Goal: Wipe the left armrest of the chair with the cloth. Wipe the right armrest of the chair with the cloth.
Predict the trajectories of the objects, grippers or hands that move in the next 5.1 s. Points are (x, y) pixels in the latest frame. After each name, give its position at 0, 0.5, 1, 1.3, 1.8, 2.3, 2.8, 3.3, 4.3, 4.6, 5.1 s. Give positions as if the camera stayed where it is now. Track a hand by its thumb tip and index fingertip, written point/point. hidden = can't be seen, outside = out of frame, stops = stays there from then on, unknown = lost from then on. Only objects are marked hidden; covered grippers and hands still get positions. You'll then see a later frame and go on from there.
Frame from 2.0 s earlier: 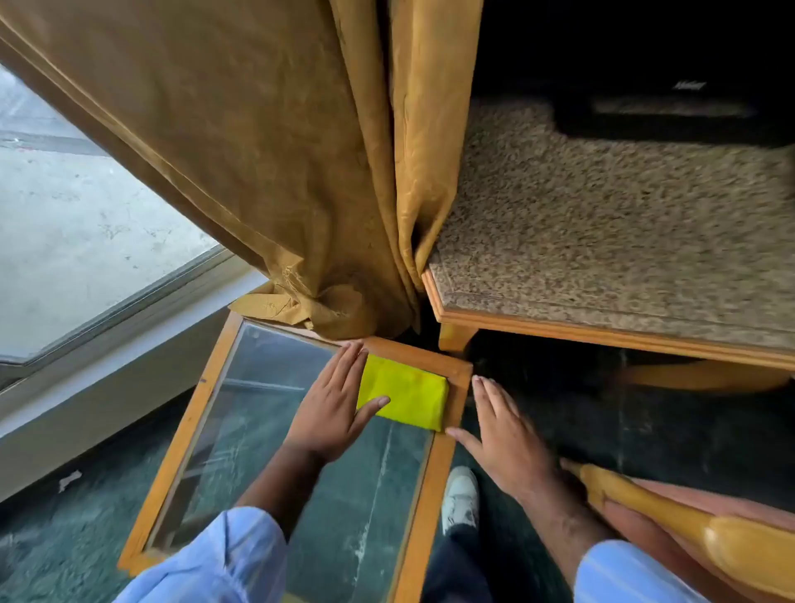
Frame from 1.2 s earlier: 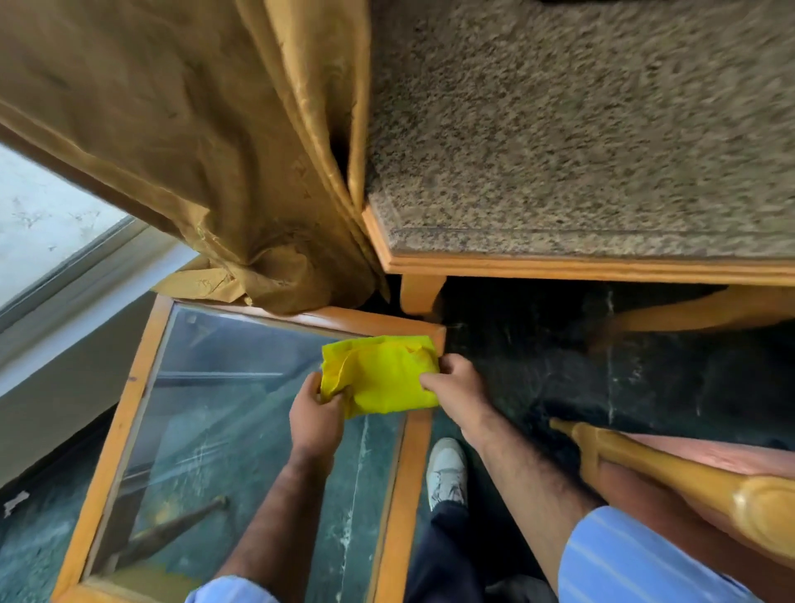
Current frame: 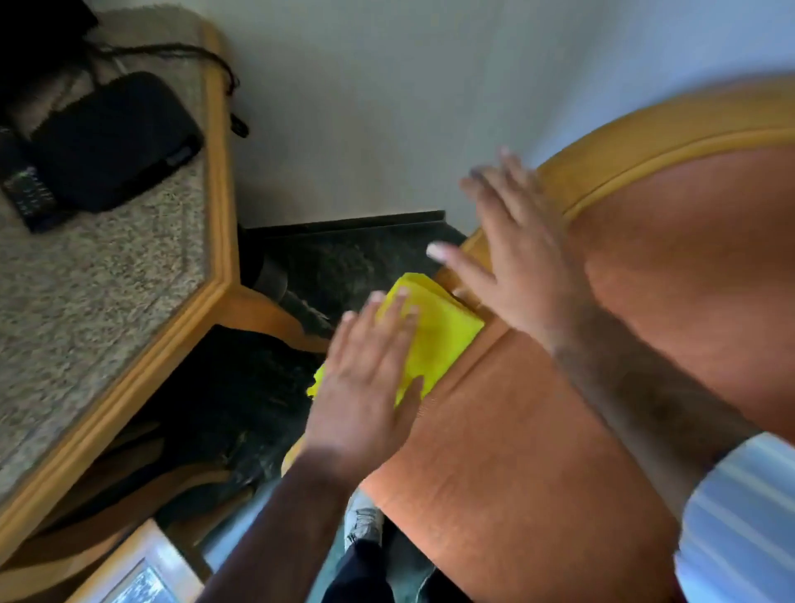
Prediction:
yellow cloth: (400, 346) (350, 402) (342, 404) (395, 341) (403, 345) (356, 393) (409, 336) (407, 349) outside outside outside
left hand: (415, 377)/(402, 308) (388, 421)/(391, 373) (367, 441)/(367, 392) (419, 365)/(411, 320) (422, 380)/(433, 335) (387, 427)/(395, 380) (435, 380)/(422, 316) (385, 367)/(355, 330) outside outside outside
right hand: (436, 241)/(471, 184) (444, 223)/(466, 165) (443, 225)/(469, 167) (443, 224)/(469, 167) (443, 223)/(468, 168) (442, 224)/(470, 166) (445, 216)/(469, 172) (439, 336)/(463, 337) outside outside outside

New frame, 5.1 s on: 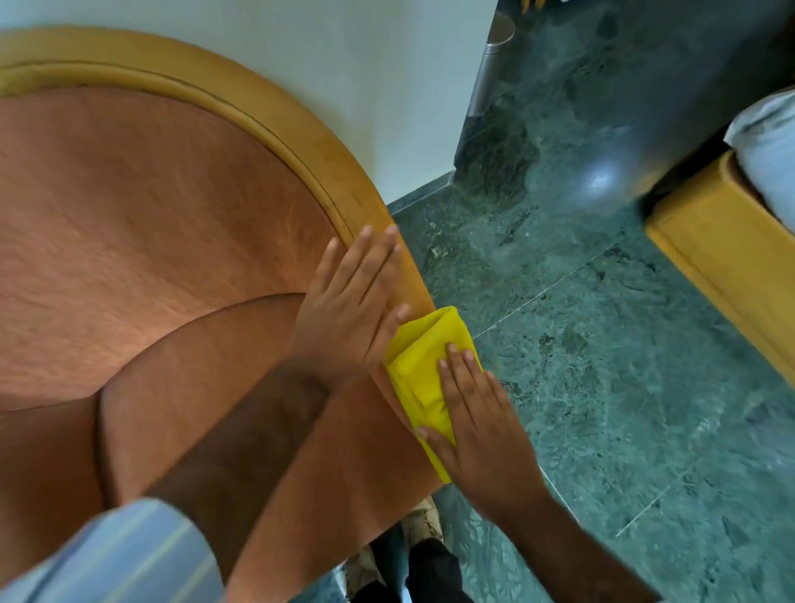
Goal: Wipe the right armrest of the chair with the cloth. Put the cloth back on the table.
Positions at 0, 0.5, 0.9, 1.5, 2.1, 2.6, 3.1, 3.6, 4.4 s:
yellow cloth: (441, 385) (426, 347) (423, 334) (419, 338) (422, 343) (416, 340) (420, 363) (437, 371) (231, 364)
left hand: (405, 301)/(395, 245) (405, 292)/(412, 232) (408, 287)/(411, 228) (411, 288)/(413, 231) (410, 285)/(410, 228) (411, 284)/(411, 230) (415, 285)/(411, 232) (416, 333)/(378, 307) (102, 375)/(96, 371)
right hand: (424, 416)/(447, 357) (397, 396)/(432, 330) (380, 383)/(419, 314) (382, 383)/(415, 316) (391, 383)/(422, 318) (390, 385)/(418, 321) (396, 391)/(420, 335) (467, 392)/(497, 367) (262, 357)/(270, 326)

